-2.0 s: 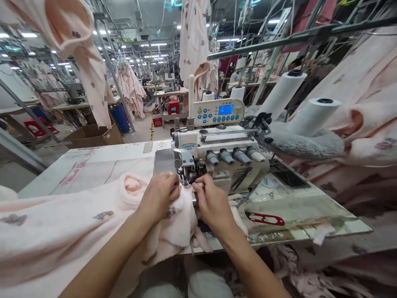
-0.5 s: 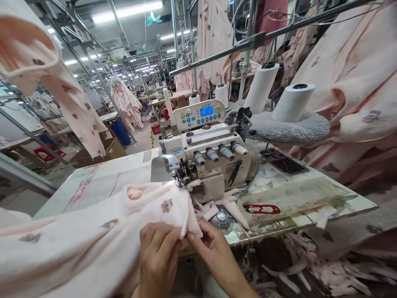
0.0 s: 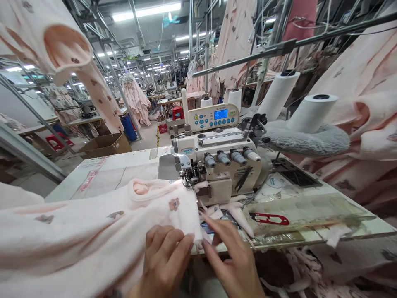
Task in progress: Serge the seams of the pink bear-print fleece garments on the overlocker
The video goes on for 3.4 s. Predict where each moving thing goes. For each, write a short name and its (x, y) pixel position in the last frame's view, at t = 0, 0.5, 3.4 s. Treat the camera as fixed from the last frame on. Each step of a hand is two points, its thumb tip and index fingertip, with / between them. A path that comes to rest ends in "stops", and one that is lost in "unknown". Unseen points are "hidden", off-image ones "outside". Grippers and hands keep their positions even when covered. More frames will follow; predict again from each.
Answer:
left hand: (185, 243)/(194, 241) (174, 181)/(175, 181) outside
right hand: (205, 240)/(197, 231) (208, 227)/(198, 230) unknown

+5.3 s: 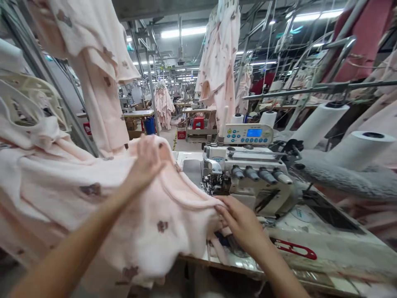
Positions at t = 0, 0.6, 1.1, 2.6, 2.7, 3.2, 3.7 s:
pink bear-print fleece garment: (118, 211) (128, 206) (133, 203) (147, 203) (145, 205) (143, 209) (145, 200)
right hand: (220, 207)/(214, 206) (220, 195)/(223, 204) (225, 193)/(221, 195) (216, 231)/(211, 234) (216, 234)/(212, 241) (231, 245)/(222, 233) (236, 242)/(227, 238)

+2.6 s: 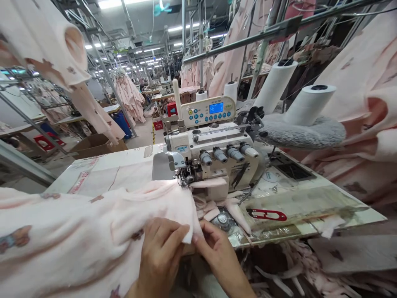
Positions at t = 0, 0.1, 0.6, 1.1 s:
pink bear-print fleece garment: (93, 236) (90, 241) (88, 247) (94, 231)
left hand: (178, 234)/(189, 230) (180, 239)/(190, 235) (190, 254)/(197, 247) (183, 248)/(188, 216)
right hand: (191, 233)/(188, 236) (190, 238)/(190, 244) (208, 244)/(196, 236) (212, 238)/(202, 238)

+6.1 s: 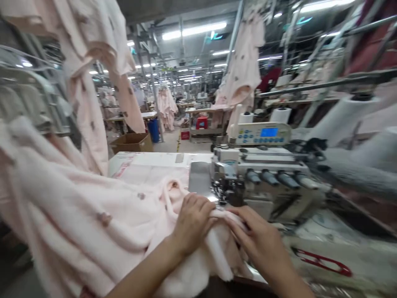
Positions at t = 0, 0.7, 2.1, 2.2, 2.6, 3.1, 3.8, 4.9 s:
pink bear-print fleece garment: (109, 223) (141, 215) (148, 212) (149, 213) (157, 211) (152, 219) (149, 226) (128, 224)
left hand: (217, 217)/(216, 211) (213, 198)/(213, 204) (236, 224)/(230, 209) (233, 221)/(230, 204) (245, 260)/(238, 224) (226, 248)/(236, 251) (226, 254)/(238, 251) (208, 178)/(206, 177)
right hand: (232, 219)/(227, 215) (234, 199)/(234, 205) (235, 225)/(231, 234) (235, 226)/(232, 236) (239, 220)/(232, 223) (232, 255)/(229, 260) (248, 257)/(245, 251) (239, 217)/(231, 212)

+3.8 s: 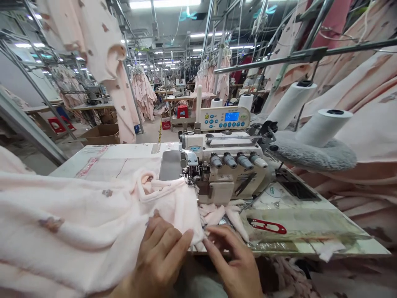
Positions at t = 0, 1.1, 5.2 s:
pink bear-print fleece garment: (99, 228) (83, 227) hidden
left hand: (184, 238)/(194, 234) (178, 167)/(176, 165) (98, 214)/(106, 180)
right hand: (205, 236)/(203, 231) (201, 200)/(194, 197) unknown

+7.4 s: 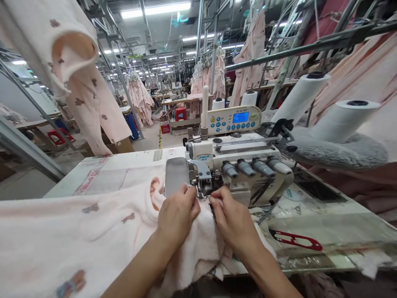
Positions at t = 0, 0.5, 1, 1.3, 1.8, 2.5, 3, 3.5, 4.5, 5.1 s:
pink bear-print fleece garment: (99, 240) (104, 241) (111, 238) (115, 243) (104, 259) (83, 269) (85, 261) (82, 246) (76, 280) (94, 223)
pink fleece scraps: hidden hidden hidden hidden hidden hidden hidden (216, 256) hidden (213, 238)
left hand: (190, 198)/(193, 202) (195, 215)/(205, 211) (197, 213)/(208, 199) (205, 252)/(212, 235) (208, 262)/(217, 252) (209, 283)/(221, 276) (192, 263)/(209, 241) (184, 223)/(195, 200) (225, 284)/(221, 281) (81, 171)/(60, 162)
right hand: (215, 197)/(211, 199) (208, 223)/(209, 230) (212, 228)/(212, 238) (221, 238)/(212, 237) (216, 261)/(210, 254) (231, 269)/(221, 254) (230, 254)/(218, 252) (217, 211)/(212, 211) (213, 225)/(211, 239) (196, 248)/(203, 220)

